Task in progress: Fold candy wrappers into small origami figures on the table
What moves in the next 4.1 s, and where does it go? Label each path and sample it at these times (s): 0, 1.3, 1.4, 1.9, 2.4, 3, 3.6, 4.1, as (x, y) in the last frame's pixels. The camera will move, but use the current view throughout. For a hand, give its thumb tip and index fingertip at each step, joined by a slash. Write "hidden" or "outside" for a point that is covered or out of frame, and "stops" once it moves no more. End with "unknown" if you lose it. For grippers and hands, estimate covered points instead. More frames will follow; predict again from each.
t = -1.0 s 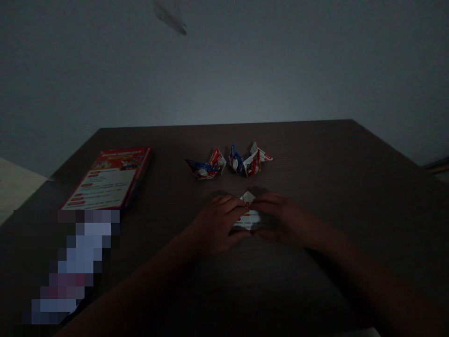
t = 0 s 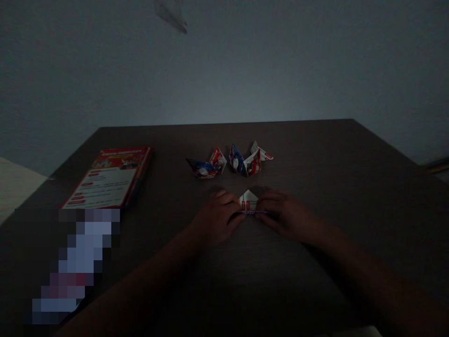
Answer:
left hand: (245, 215)/(245, 213) (247, 212)/(239, 211) (247, 212)/(238, 210) (243, 212)/(229, 210) (232, 211)/(221, 214) (229, 212)/(220, 215) (233, 211)/(221, 210) (238, 213)/(224, 199)
right hand: (259, 217)/(254, 217) (254, 211)/(256, 207) (254, 212)/(256, 207) (258, 212)/(258, 204) (263, 211)/(264, 204) (261, 210)/(265, 201) (245, 213)/(253, 195) (250, 212)/(256, 196)

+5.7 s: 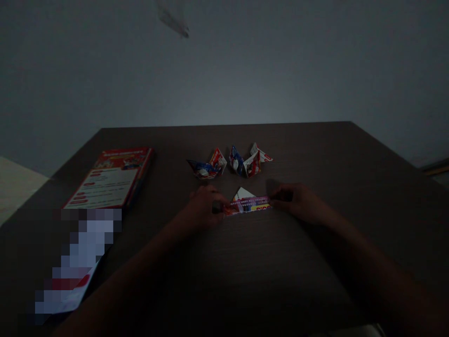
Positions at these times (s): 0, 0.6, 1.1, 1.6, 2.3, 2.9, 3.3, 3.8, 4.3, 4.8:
left hand: (222, 215)/(230, 205) (231, 217)/(239, 208) (244, 212)/(246, 205) (243, 210)/(245, 206) (242, 211)/(245, 205) (243, 212)/(246, 204) (245, 212)/(246, 201) (244, 212)/(246, 201) (242, 210)/(241, 194) (241, 211)/(241, 202)
right hand: (271, 202)/(270, 200) (269, 201)/(270, 200) (265, 199)/(268, 199) (263, 198)/(266, 197) (270, 200)/(272, 200) (260, 211)/(260, 202) (262, 211)/(258, 201) (262, 210)/(257, 198) (260, 211)/(255, 198) (257, 211)/(254, 197)

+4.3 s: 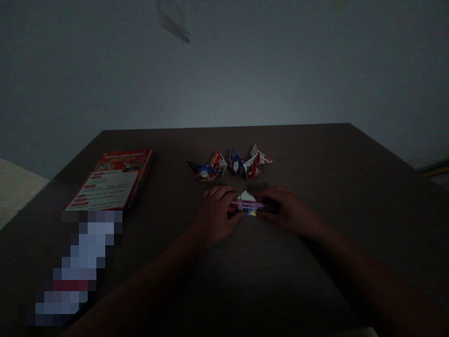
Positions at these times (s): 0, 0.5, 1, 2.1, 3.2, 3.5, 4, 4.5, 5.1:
left hand: (243, 212)/(242, 196) (242, 214)/(242, 204) (243, 213)/(243, 212) (235, 219)/(235, 218) (241, 217)/(241, 216) (238, 216)/(243, 207) (235, 211)/(240, 201) (229, 211)/(235, 201) (231, 209)/(237, 199)
right hand: (260, 213)/(255, 200) (257, 213)/(254, 199) (260, 209)/(258, 201) (256, 233)/(249, 220) (252, 228)/(243, 226) (252, 230)/(241, 226) (250, 235)/(240, 225) (247, 237)/(238, 224) (236, 239)/(233, 215)

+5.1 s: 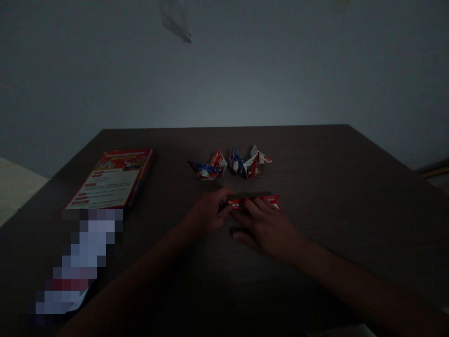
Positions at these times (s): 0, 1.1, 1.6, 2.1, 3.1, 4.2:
left hand: (230, 208)/(236, 198) (226, 209)/(234, 203) (223, 201)/(228, 193) (257, 236)/(252, 226) (255, 223)/(255, 223) (243, 226)/(249, 227)
right hand: (234, 237)/(232, 214) (256, 220)/(249, 215) (264, 204)/(261, 204) (256, 211)/(256, 212) (263, 220)/(257, 219) (251, 221)/(254, 215)

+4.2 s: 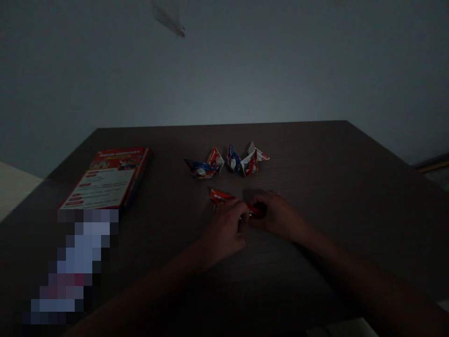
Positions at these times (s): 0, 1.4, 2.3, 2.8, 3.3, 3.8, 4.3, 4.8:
folded colorful paper flyer: (237, 204) (238, 206) (245, 192) (243, 184) (244, 185) (243, 182) (242, 184) (242, 188)
left hand: (241, 225)/(246, 225) (239, 226)/(248, 226) (220, 197)/(224, 189) (220, 195)/(223, 190) (220, 193)/(222, 197) (221, 191)/(222, 193) (225, 191)/(219, 179) (231, 192)/(236, 192)
right hand: (249, 219)/(252, 213) (259, 216)/(253, 212) (270, 197)/(269, 182) (272, 189)/(276, 177) (268, 193)/(265, 190) (267, 192)/(266, 192) (264, 191)/(269, 175) (259, 194)/(254, 189)

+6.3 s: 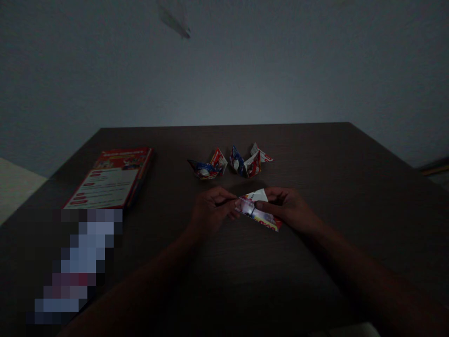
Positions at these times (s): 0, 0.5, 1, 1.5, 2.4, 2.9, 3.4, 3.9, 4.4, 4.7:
folded colorful paper flyer: (255, 209) (263, 228) (275, 233) (281, 234) (269, 231) stops
left hand: (241, 202)/(236, 201) (250, 211)/(247, 210) (253, 226)/(251, 213) (246, 226)/(256, 221) (251, 212)/(253, 223) (253, 216)/(254, 222) (251, 213)/(252, 218) (253, 216)/(254, 223) (252, 213)/(252, 220) (252, 213)/(252, 219)
right hand: (257, 206)/(252, 202) (253, 212)/(249, 207) (257, 212)/(254, 209) (260, 217)/(256, 212) (256, 211)/(256, 217) stops

